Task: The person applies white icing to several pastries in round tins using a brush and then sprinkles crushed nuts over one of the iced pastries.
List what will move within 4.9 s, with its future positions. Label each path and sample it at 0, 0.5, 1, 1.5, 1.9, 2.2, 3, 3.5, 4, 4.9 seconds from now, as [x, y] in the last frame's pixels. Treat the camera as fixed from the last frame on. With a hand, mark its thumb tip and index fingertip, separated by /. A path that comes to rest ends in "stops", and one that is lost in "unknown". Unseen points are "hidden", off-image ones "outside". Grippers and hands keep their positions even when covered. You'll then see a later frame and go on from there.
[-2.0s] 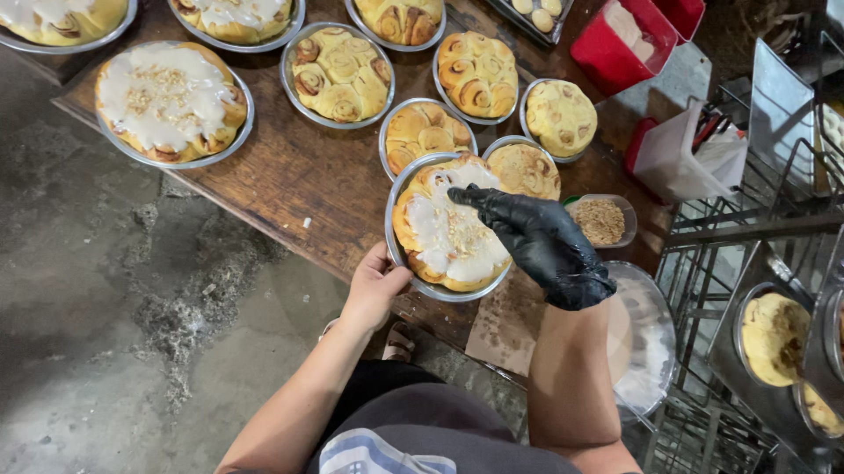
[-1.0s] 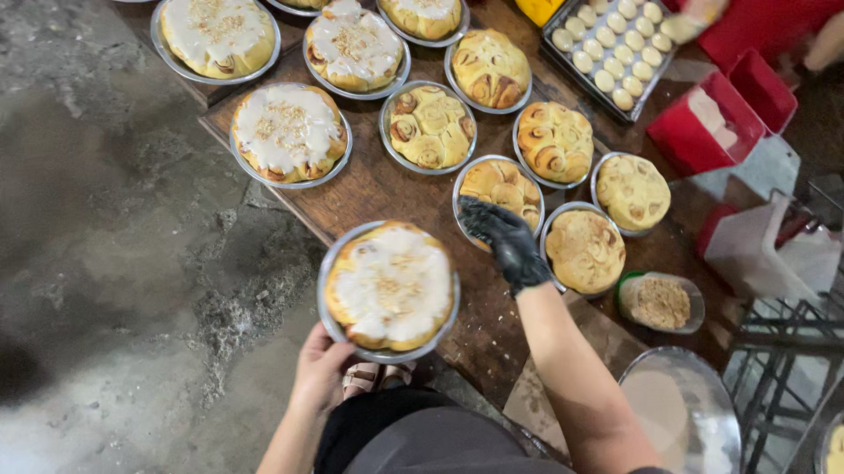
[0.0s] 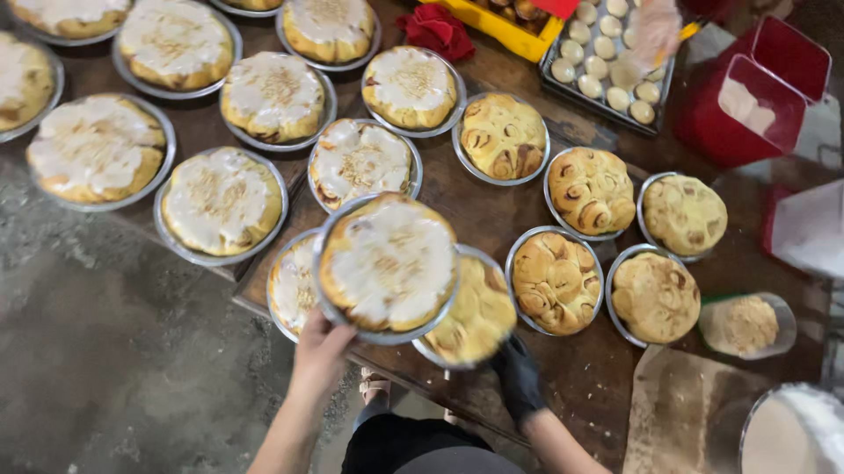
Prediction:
round tin of iced, nut-topped rolls: [389, 267] [455, 225] [441, 220] stops
small round tin of cinnamon rolls: [468, 309] [477, 359] [469, 369] [521, 409] [554, 410] [592, 406] stops
large round tin of cinnamon rolls: [502, 137] [502, 137] [502, 137] [480, 138] [469, 126] [437, 296] [419, 354] stops
small round tin of golden-brown rolls: [654, 296] [654, 296] [654, 296] [654, 296] [654, 296] [654, 296] [654, 296] [605, 294] [629, 302] [652, 298]
left hand: [348, 324]/[344, 301] [426, 259]/[423, 253] [444, 186]/[446, 162] [443, 145]/[440, 154] [455, 132]/[453, 125] [394, 312]/[407, 291] [493, 370]/[486, 349] [564, 320]/[554, 317] [575, 330]/[565, 322] [579, 330]/[574, 329]
right hand: [501, 340]/[495, 328] [529, 378]/[521, 366] [527, 382]/[520, 373] [578, 431]/[568, 420] [610, 445]/[602, 435] [649, 434]/[642, 421] [675, 361]/[668, 344] [630, 310]/[619, 308] [663, 314]/[637, 303] [602, 342]/[615, 304]

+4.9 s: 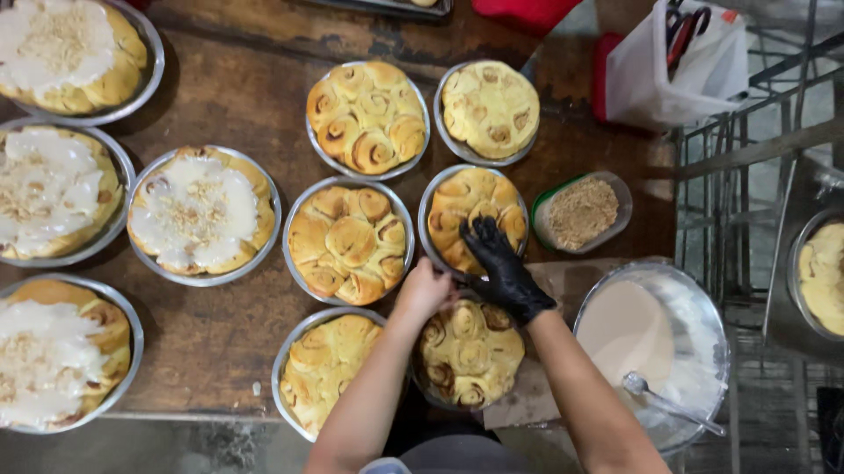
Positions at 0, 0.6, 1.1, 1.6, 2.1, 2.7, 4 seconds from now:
small round tin of pale rolls: [488, 111] [497, 117] [490, 100] [509, 232] [510, 301] [549, 281] [489, 128]
left hand: [444, 267]/[441, 267] [471, 144]/[456, 142] [466, 139]/[464, 135] [459, 301]/[459, 288] [438, 335]/[439, 327] [457, 306]/[458, 298] [464, 148]/[461, 152]
right hand: [468, 273]/[466, 228] [532, 217]/[527, 204] [556, 196]/[553, 179] [567, 248]/[565, 215] [563, 321]/[558, 283] [600, 308]/[598, 273] [603, 342]/[606, 316]

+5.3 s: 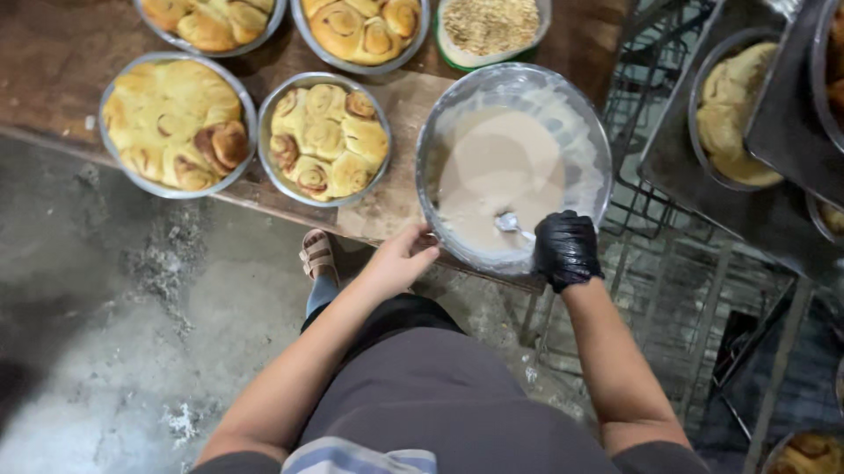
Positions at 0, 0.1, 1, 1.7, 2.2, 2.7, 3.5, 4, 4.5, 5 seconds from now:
small round tin of cinnamon rolls: [326, 138] [326, 138] [326, 138] [326, 138] [334, 139] [335, 174] [322, 186] [325, 180] [334, 162] [315, 163]
metal icing spoon: [522, 230] [528, 225] [532, 210] [475, 220] [383, 135] [339, 186] [360, 156] [354, 157] [349, 164] [356, 156]
left hand: [434, 252]/[433, 229] [438, 248]/[438, 228] [432, 248]/[432, 217] [398, 210]/[398, 199] [345, 195]/[349, 191] [307, 206]/[312, 204] [312, 218]/[318, 216] [290, 197]/[298, 192] [349, 222]/[353, 210] [294, 191]/[299, 186]
right hand: [547, 242]/[551, 237] [561, 229]/[565, 229] [561, 213]/[548, 206] [493, 227]/[484, 224] [420, 150]/[417, 133] [389, 201]/[365, 181] [395, 165]/[390, 160] [394, 161]/[383, 152] [386, 177]/[368, 160] [406, 178]/[377, 152]

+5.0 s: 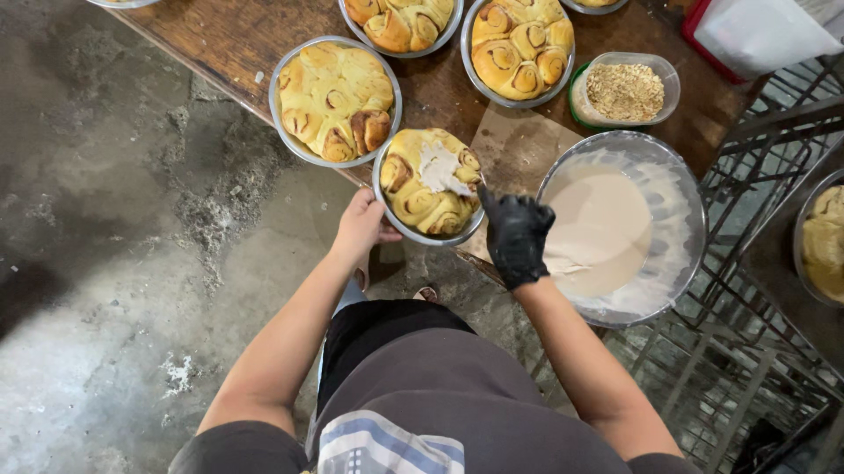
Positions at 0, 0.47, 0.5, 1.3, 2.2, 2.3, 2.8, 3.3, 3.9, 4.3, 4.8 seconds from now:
small round tin of cinnamon rolls: [430, 186] [447, 184] [447, 183] [440, 186] [449, 184] [448, 183] [437, 192] [442, 207] [454, 171] [454, 186] [454, 196]
metal icing spoon: [473, 191] [488, 182] [486, 178] [481, 200] [545, 267] [543, 266] [514, 222] [497, 220] [500, 200] [483, 199] [489, 209]
left hand: [385, 202]/[389, 198] [384, 186]/[386, 180] [384, 187]/[385, 178] [395, 207]/[393, 206] [420, 238]/[420, 230] [422, 232]/[422, 224] [409, 223]/[406, 221] [399, 218]/[394, 215] [422, 213]/[422, 212] [434, 220]/[435, 209] [439, 234]/[437, 230]
right hand: [502, 220]/[482, 190] [513, 204]/[495, 181] [511, 199]/[493, 176] [503, 220]/[489, 195] [560, 282]/[555, 271] [559, 281]/[550, 273] [527, 247]/[521, 230] [512, 240]/[505, 228] [517, 219]/[513, 204] [499, 225]/[489, 198] [515, 229]/[498, 210]

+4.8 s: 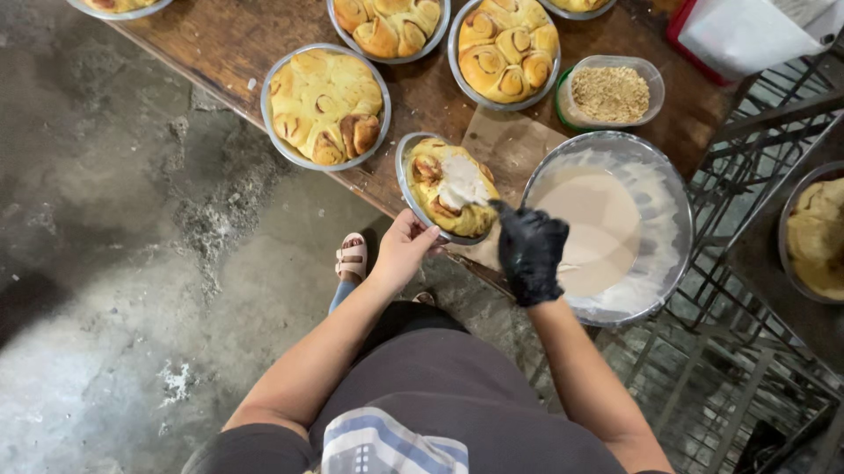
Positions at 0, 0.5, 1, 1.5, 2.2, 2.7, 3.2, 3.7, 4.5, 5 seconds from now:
small round tin of cinnamon rolls: [447, 188] [450, 192] [442, 184] [440, 178] [434, 183] [447, 206] [436, 190] [441, 171] [449, 186] [453, 210]
metal icing spoon: [483, 201] [480, 202] [556, 272] [505, 214] [467, 212] [500, 255] [490, 220] [479, 181] [475, 207] [532, 236]
left hand: [434, 228]/[432, 224] [436, 226]/[435, 220] [389, 206]/[390, 196] [419, 224]/[419, 212] [419, 227]/[419, 216] [404, 219]/[408, 213] [400, 243]/[392, 234] [416, 199]/[415, 193] [438, 228]/[439, 214] [408, 228]/[409, 218]
right hand: [509, 220]/[492, 202] [504, 230]/[487, 201] [577, 283]/[570, 279] [524, 236]/[523, 222] [496, 236]/[475, 213] [537, 272]/[537, 269] [580, 283]/[573, 282] [490, 194]/[486, 190] [507, 231]/[499, 215] [561, 255]/[557, 258]

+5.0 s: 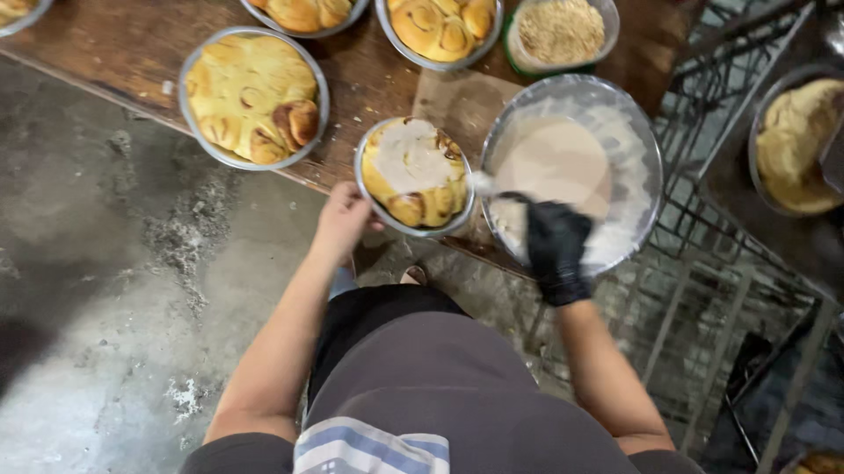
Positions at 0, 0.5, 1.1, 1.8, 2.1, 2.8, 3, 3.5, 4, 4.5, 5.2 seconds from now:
small round tin of cinnamon rolls: [414, 175] [397, 157] [391, 163] [393, 158] [404, 164] [405, 161] [391, 155] [396, 160] [399, 161] [403, 154] [378, 152]
metal icing spoon: [496, 191] [527, 234] [426, 160] [427, 182] [543, 214] [436, 163] [405, 163] [423, 165] [523, 187] [506, 219] [410, 168]
left hand: [369, 201]/[369, 190] [373, 213]/[375, 205] [388, 209]/[386, 201] [389, 204]/[389, 195] [350, 191]/[354, 183] [393, 210]/[391, 203] [392, 207]/[392, 199] [390, 208]/[388, 202] [360, 195]/[360, 190] [379, 208]/[377, 200] [396, 202]/[394, 194]
right hand: [528, 206]/[525, 209] [547, 239]/[538, 240] [447, 180]/[429, 154] [460, 215]/[439, 183] [570, 230]/[557, 221] [460, 188]/[444, 156] [430, 203]/[411, 161] [458, 177]/[428, 156] [550, 207]/[538, 200] [518, 233]/[508, 222] [444, 188]/[430, 165]

